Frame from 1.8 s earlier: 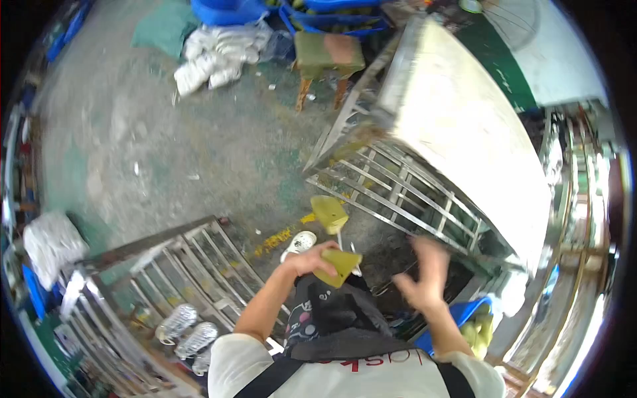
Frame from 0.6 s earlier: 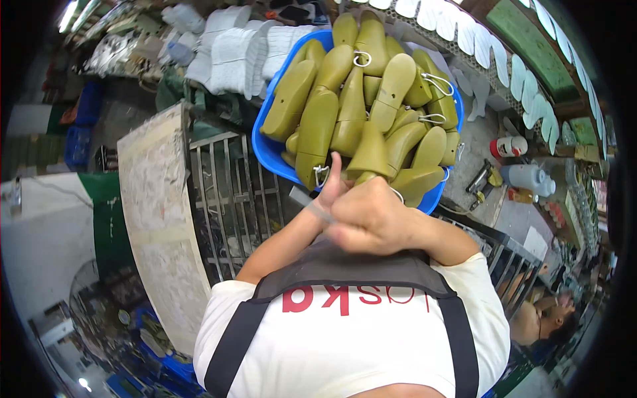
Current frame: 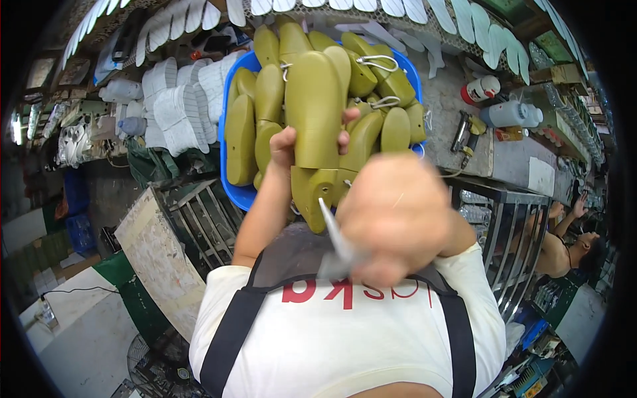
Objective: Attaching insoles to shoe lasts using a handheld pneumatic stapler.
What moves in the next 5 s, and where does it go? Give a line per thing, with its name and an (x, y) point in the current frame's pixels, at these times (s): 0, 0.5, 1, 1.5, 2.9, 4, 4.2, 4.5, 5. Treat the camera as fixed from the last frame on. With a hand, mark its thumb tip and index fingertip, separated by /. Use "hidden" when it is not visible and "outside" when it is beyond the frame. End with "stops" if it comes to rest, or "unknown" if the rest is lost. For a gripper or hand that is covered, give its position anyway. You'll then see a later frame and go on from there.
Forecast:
olive green shoe last: (315, 134) (320, 186) (311, 181) (288, 150) (297, 152) (291, 28) (271, 168) (216, 224) (277, 206)
white striped insole: hidden hidden hidden hidden hidden outside (263, 80) (194, 173) (267, 163)
white striped insole: hidden hidden hidden hidden hidden outside (308, 79) (226, 166) (327, 122)
white striped insole: hidden hidden hidden hidden hidden (413, 23) (389, 85) (327, 131) (310, 125)
white striped insole: hidden hidden hidden hidden hidden outside (401, 35) (347, 89) (335, 85)
white striped insole: hidden hidden hidden hidden hidden (475, 9) (451, 44) (383, 97) (368, 91)
thin metal hand tool: (336, 237) (372, 199) hidden hidden hidden hidden hidden hidden hidden
left hand: (287, 136)/(348, 114) (318, 197)/(331, 170) (322, 195)/(323, 171) (290, 147)/(294, 120) (284, 157)/(306, 137) (261, 17)/(315, 4) (251, 124)/(286, 100) (206, 206)/(221, 175) (271, 209)/(298, 185)
right hand: (343, 251)/(356, 232) (375, 208)/(375, 200) (351, 199)/(347, 155) (369, 168)/(342, 122) outside (451, 51)/(437, 24) (424, 107)/(411, 91) (375, 156)/(353, 143) (326, 121)/(334, 81)

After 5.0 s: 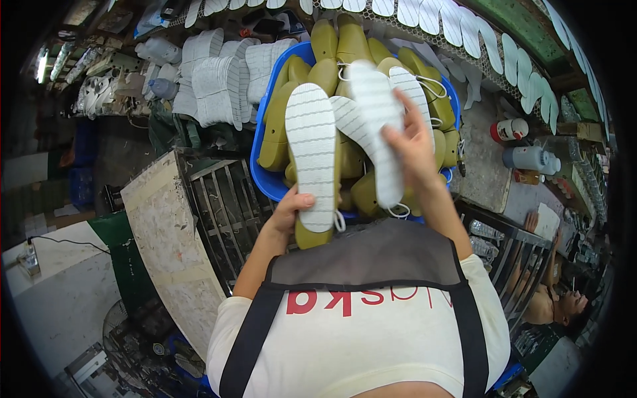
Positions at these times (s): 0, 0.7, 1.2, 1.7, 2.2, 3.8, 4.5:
olive green shoe last: (313, 199) (366, 183) (428, 189) (386, 191) (365, 176) (328, 213) (182, 178)
white striped insole: (313, 154) (383, 192) (433, 205) (368, 157) (378, 178) (317, 194) hidden
white striped insole: (378, 129) (395, 121) (395, 121) (395, 121) (395, 121) (395, 121) hidden
white striped insole: (388, 103) (375, 102) stops
yellow-green pneumatic stapler: (497, 170) (497, 170) (497, 170) (450, 139) (469, 177) (468, 161) hidden
left hand: (309, 200)/(335, 183) (360, 232)/(380, 183) (412, 244)/(420, 201) (376, 155)/(382, 145) (394, 200)/(386, 175) (310, 200)/(326, 188) (274, 189)/(252, 177)
right hand: (383, 127)/(394, 93) (398, 166)/(382, 131) (455, 188)/(433, 150) (450, 147)/(459, 139) (474, 169)/(469, 174) (462, 146)/(460, 146) (201, 183)/(186, 151)

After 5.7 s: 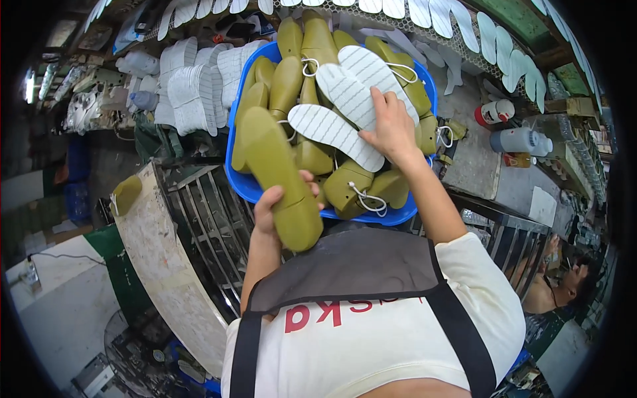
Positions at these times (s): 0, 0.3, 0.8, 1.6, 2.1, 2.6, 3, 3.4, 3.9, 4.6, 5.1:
olive green shoe last: (126, 194) (126, 194) (126, 194) (126, 194) (126, 194) (126, 194) (126, 194) (126, 194) (127, 198) (119, 233) (118, 228)
olive green shoe last: (281, 179) (335, 153) (409, 202) (351, 228) (360, 213) (336, 211) (301, 243) (273, 192) (185, 176) (111, 212) (113, 209)
white striped insole: (348, 97) (390, 126) (433, 214) (336, 223) (380, 204) (349, 204) (280, 231) (244, 225) (157, 211) hidden hidden
yellow-green pneumatic stapler: (451, 139) (451, 139) (451, 139) (449, 136) (464, 206) (497, 187) (451, 135) hidden hidden hidden hidden
left hand: (271, 185)/(302, 159) (344, 170)/(340, 142) (406, 256)/(415, 204) (351, 245)/(344, 226) (384, 228)/(370, 188) (361, 211)/(350, 187) (274, 231)/(286, 218) (254, 226)/(257, 189) (128, 173)/(119, 193) (117, 217)/(113, 230) (149, 392)/outside
right hand: (368, 132)/(377, 88) (375, 151)/(380, 96) (443, 202)/(410, 161) (444, 144)/(459, 144) (448, 220)/(444, 195) (478, 196)/(472, 183) (446, 130)/(442, 134) (334, 178)/(308, 154) (201, 181)/(196, 162) (124, 210)/(112, 201) (180, 221)/(170, 214)

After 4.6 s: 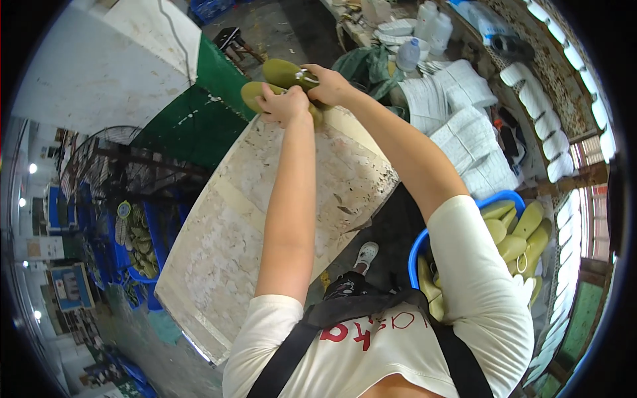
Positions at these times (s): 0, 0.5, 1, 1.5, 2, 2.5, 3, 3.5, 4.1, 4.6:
olive green shoe last: (269, 99) (287, 103) stops
olive green shoe last: (291, 75) (307, 82) stops
olive green shoe last: (491, 252) (491, 252) (491, 252) (494, 237) (464, 319) (464, 353) (463, 367) (431, 347) (449, 356) (443, 349)
white striped insole: (485, 308) (485, 308) (483, 298) (505, 319) (495, 336) (470, 367) (464, 380) (434, 343) (460, 361) (458, 344)
yellow-green pneumatic stapler: hidden hidden (486, 349) (486, 349) (486, 349) (486, 349) (486, 349) (477, 339) (473, 382) (495, 378)
left hand: (292, 88)/(263, 85) outside outside (479, 244)/(490, 223) (468, 309)/(476, 311) (443, 374)/(463, 335) (433, 391)/(455, 357) (431, 367)/(433, 342) (450, 374)/(462, 345) (456, 353)/(459, 338)
right hand: (307, 96)/(303, 69) (394, 238)/(396, 221) (475, 315)/(494, 306) (487, 328)/(491, 317) (501, 330)/(501, 316) (492, 370)/(500, 340) (485, 384)/(490, 356) (471, 342)/(478, 348) (466, 393)/(479, 377) (489, 374)/(489, 371)

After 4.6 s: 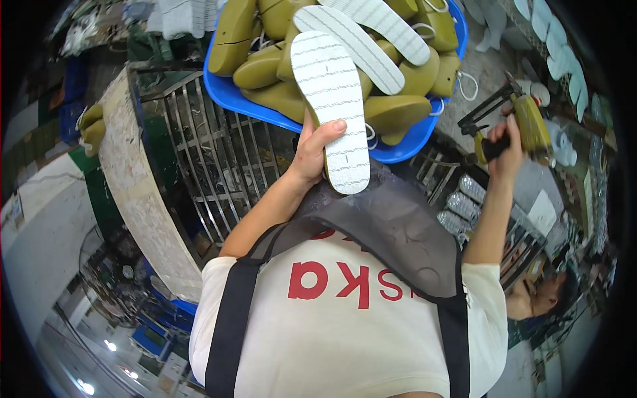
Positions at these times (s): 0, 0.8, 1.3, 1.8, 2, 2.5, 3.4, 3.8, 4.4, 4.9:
olive green shoe last: (323, 134) (157, 177) (102, 152) (99, 157) stops
olive green shoe last: hidden hidden hidden hidden hidden hidden (307, 76) (372, 124) (361, 154) (314, 154)
white striped insole: (331, 109) (166, 196) hidden hidden hidden hidden hidden hidden hidden hidden
white striped insole: (358, 48) (358, 48) (358, 48) (331, 24) (363, 35) (378, 36) (362, 49) (391, 138) (367, 160) (310, 150)
yellow-green pneumatic stapler: (518, 124) hidden hidden hidden (471, 96) stops
left hand: (340, 123)/(347, 103) (161, 201)/(147, 187) (163, 235)/(160, 226) (193, 152)/(202, 136) (275, 67)/(271, 47) outside (299, 82)/(331, 62) (380, 187)/(381, 111) (366, 207)/(375, 160) (332, 177)/(331, 150)
right hand: (500, 123)/(497, 118) (179, 172)/(170, 148) (111, 149)/(99, 139) (308, 38)/(317, 6) (373, 65)/(387, 31) (389, 76)/(409, 38) (373, 74)/(384, 24) (452, 115)/(429, 56) (469, 108)/(446, 81) (464, 107)/(477, 109)

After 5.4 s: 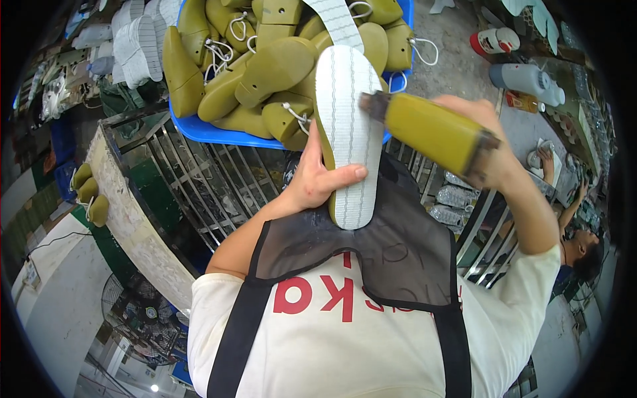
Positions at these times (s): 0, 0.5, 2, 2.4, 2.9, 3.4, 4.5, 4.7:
olive green shoe last: (326, 149) (331, 138) (108, 231) (109, 223) stops
olive green shoe last: (223, 95) (223, 95) (223, 95) (223, 95) (241, 78) (239, 70) (254, 109) (262, 79)
white striped insole: (350, 135) (348, 116) hidden hidden hidden hidden hidden hidden
white striped insole: (336, 20) (336, 20) (336, 20) (336, 20) (316, 2) outside (254, 67) (281, 91)
yellow-green pneumatic stapler: (433, 134) (509, 93) hidden hidden (418, 41) stops
left hand: (358, 165)/(344, 110) (360, 143)/(349, 97) (177, 278)/(173, 271) (163, 205)/(157, 192) (233, 103)/(208, 81) (238, 77)/(213, 89) (248, 128)/(271, 90) (290, 117)/(292, 73)
right hand: (436, 156)/(429, 116) (494, 96)/(489, 94) (116, 227)/(99, 220) (284, 51)/(312, 23) (290, 59)/(303, 41) outside (273, 126)/(287, 32) (306, 129)/(336, 37)

